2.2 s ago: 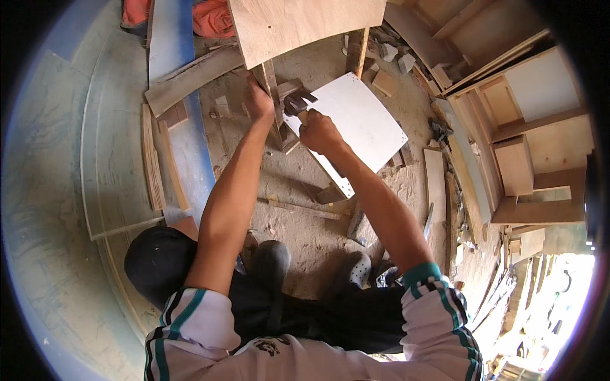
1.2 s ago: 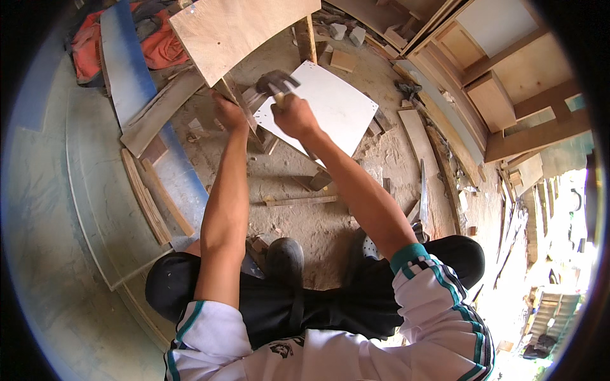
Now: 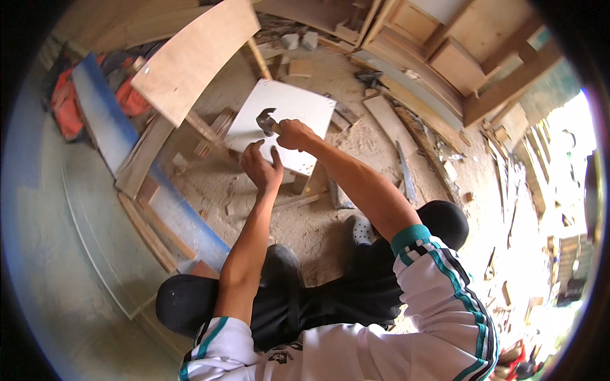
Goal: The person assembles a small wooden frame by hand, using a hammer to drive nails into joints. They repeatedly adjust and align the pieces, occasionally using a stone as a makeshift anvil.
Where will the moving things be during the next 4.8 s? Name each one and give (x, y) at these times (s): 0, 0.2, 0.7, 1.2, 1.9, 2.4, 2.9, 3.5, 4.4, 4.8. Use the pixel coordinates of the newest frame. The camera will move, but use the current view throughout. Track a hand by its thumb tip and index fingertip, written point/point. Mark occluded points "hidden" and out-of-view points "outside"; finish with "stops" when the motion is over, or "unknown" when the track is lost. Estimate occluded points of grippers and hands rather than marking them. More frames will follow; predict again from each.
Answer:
claw hammer: (273, 126) (334, 111) (352, 130) (326, 117) (240, 117) (240, 115) (233, 125) (238, 130) (361, 117) (375, 171)
left hand: (270, 149)/(255, 142) (281, 138)/(248, 127) (277, 136)/(241, 120) (256, 157)/(241, 135) (205, 149)/(172, 143) (207, 123)/(192, 134) (199, 121)/(181, 133) (200, 117)/(186, 130) (236, 142)/(220, 152) (240, 143)/(230, 156)
right hand: (284, 139)/(284, 138) (336, 128)/(333, 127) (344, 142)/(343, 141) (300, 134)/(307, 136) (231, 140)/(223, 138) (240, 137)/(237, 129) (236, 146)/(231, 137) (244, 150)/(240, 143) (361, 129)/(366, 127) (378, 178)/(378, 174)

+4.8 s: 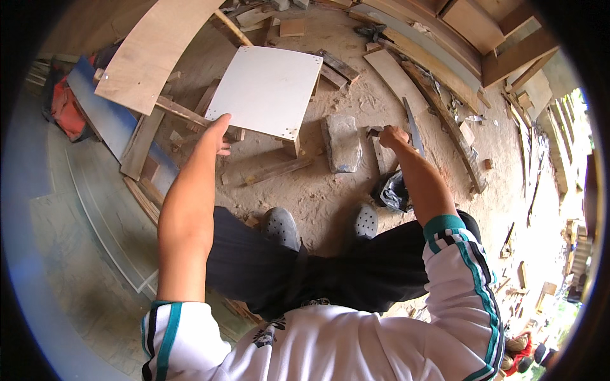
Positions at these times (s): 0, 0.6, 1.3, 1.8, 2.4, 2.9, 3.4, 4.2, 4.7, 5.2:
claw hammer: (379, 132) (384, 147) (389, 164) stops
small wooden chair with white seat: (250, 89) (253, 88) (258, 67) (255, 70) (258, 79) (261, 76) (267, 77) (287, 68) (279, 70) (274, 71)
left hand: (230, 113)/(225, 126) (258, 115)/(259, 120) (258, 61)/(268, 70) (172, 87)/(174, 89) (213, 92)/(230, 104) (217, 79)/(231, 93) (228, 65)/(237, 79) (262, 64)/(260, 70) (223, 83)/(232, 83) (273, 132)/(275, 138)
right hand: (385, 140)/(386, 136) (349, 119)/(350, 107) (276, 102)/(289, 94) (304, 58)/(305, 67) (309, 63)/(308, 74) (313, 56)/(309, 72) (310, 54)/(310, 68) (332, 52)/(332, 66) (348, 78)/(342, 87) (308, 162)/(302, 160)

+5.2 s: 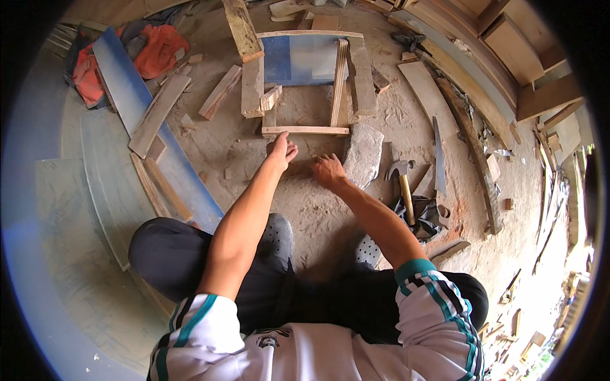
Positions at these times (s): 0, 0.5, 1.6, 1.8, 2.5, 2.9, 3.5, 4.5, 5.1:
small wooden chair with white seat: (295, 65) (307, 65) (290, 68) (280, 69) (280, 69) (263, 68) (259, 65) (292, 64) (298, 59)
dark gray wooden block: (379, 80) (379, 80) (379, 80) (379, 80) (373, 71) (374, 91) (358, 102) (303, 137) (303, 137)
left hand: (286, 130)/(287, 137) (284, 120)/(285, 122) (271, 124)/(275, 127) (267, 126)/(272, 132) (305, 133)/(307, 138) (293, 132)/(294, 138) (307, 116)/(316, 124) (262, 127)/(270, 137) (258, 121)/(261, 127)
right hand: (318, 170)/(312, 166) (334, 146)/(333, 142) (332, 153)/(332, 145) (358, 121)/(363, 113) (370, 101)/(383, 88) (379, 112)/(391, 106) (379, 120)/(384, 105) (339, 123)/(337, 123) (342, 129)/(341, 122)

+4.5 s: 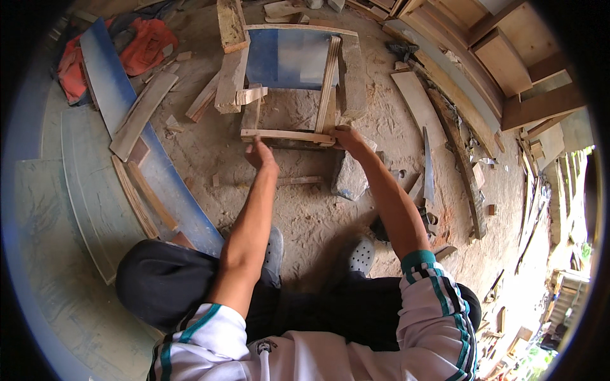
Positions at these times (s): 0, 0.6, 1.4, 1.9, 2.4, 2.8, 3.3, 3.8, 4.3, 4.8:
small wooden chair with white seat: (286, 69) (292, 64) (255, 69) (255, 71) (267, 66) (276, 65) (293, 61) (295, 50) (269, 67) (284, 70)
dark gray wooden block: (295, 145) (295, 145) (295, 145) (301, 147) (302, 147) (226, 178) (201, 177) stops
reddish-brown wooden block: (203, 98) (203, 98) (203, 98) (203, 98) (203, 98) (203, 98) (205, 88) (250, 131) (270, 145) (282, 143)
left hand: (251, 133)/(258, 144) (246, 127)/(249, 133) (250, 133)/(251, 140) (280, 142)/(279, 146) (289, 159)/(289, 139) (220, 185)/(216, 163) (208, 114)/(193, 103) (234, 151)/(231, 134) (245, 152)/(235, 146) (235, 138)/(241, 142)
right hand: (330, 131)/(327, 131) (331, 137)/(330, 129) (320, 122)/(318, 125) (323, 122)/(324, 125) (334, 110)/(335, 118) (340, 113)/(342, 109) (338, 114)/(343, 108) (331, 106)/(333, 120) (319, 121)/(326, 123) (321, 123)/(326, 133)

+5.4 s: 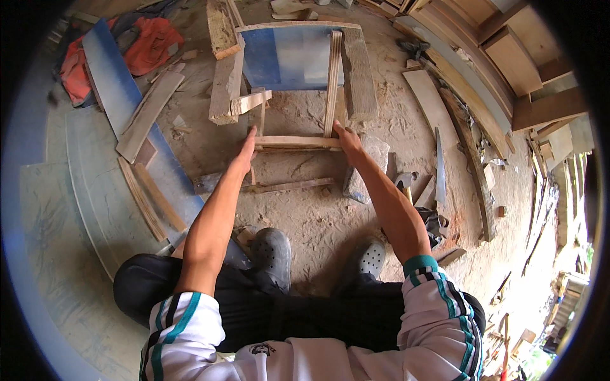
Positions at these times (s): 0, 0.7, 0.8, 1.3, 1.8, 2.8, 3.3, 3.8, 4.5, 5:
small wooden chair with white seat: (286, 69) (295, 70) (293, 68) (293, 68) (300, 68) (297, 69) (326, 70) (308, 73) (314, 68) (293, 68)
light plywood strip: (159, 197) (159, 197) (159, 197) (159, 197) (159, 197) (159, 197) (159, 197) (159, 197) (165, 193) (168, 143)
left hand: (256, 126)/(250, 132) (256, 127)/(254, 134) (255, 127)/(252, 134) (256, 126)/(251, 135) (259, 123)/(251, 128) (308, 163)/(298, 146) (318, 152)/(313, 138) (278, 165)/(278, 161) (164, 194)/(169, 193) (155, 136)/(180, 130)
right hand: (337, 121)/(339, 130) (337, 122)/(341, 136) (336, 122)/(342, 136) (333, 123)/(339, 134) (342, 130)/(348, 125) (410, 155)/(415, 147) (377, 166)/(385, 160) (328, 162)/(333, 162) (307, 161)/(310, 153) (278, 155)/(282, 158)

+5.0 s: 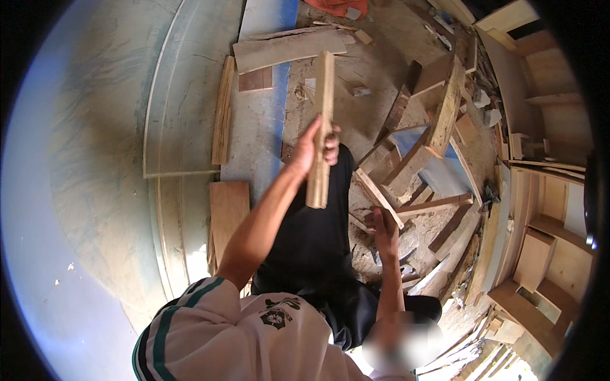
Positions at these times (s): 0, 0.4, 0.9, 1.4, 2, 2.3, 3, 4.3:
light plywood strip: (321, 130) (366, 178) (373, 181) (365, 164) (336, 97) (345, 80) stops
thin brown wooden stick: (360, 225) (360, 225) (360, 225) (360, 225) (360, 225) (360, 225) (379, 242) (442, 265)
left hand: (317, 115)/(339, 132) (362, 170)/(377, 182) (377, 198)/(385, 186) (376, 161)/(377, 143) (325, 78)/(320, 85) (344, 147)/(342, 147) (353, 173)/(347, 172) (429, 250)/(432, 228)
right hand: (376, 212)/(372, 208) (371, 216)/(364, 212) (376, 243)/(374, 235) (391, 248)/(399, 235) (373, 264)/(379, 264) (366, 257)/(372, 253) (371, 256)/(374, 253) (421, 291)/(429, 271)

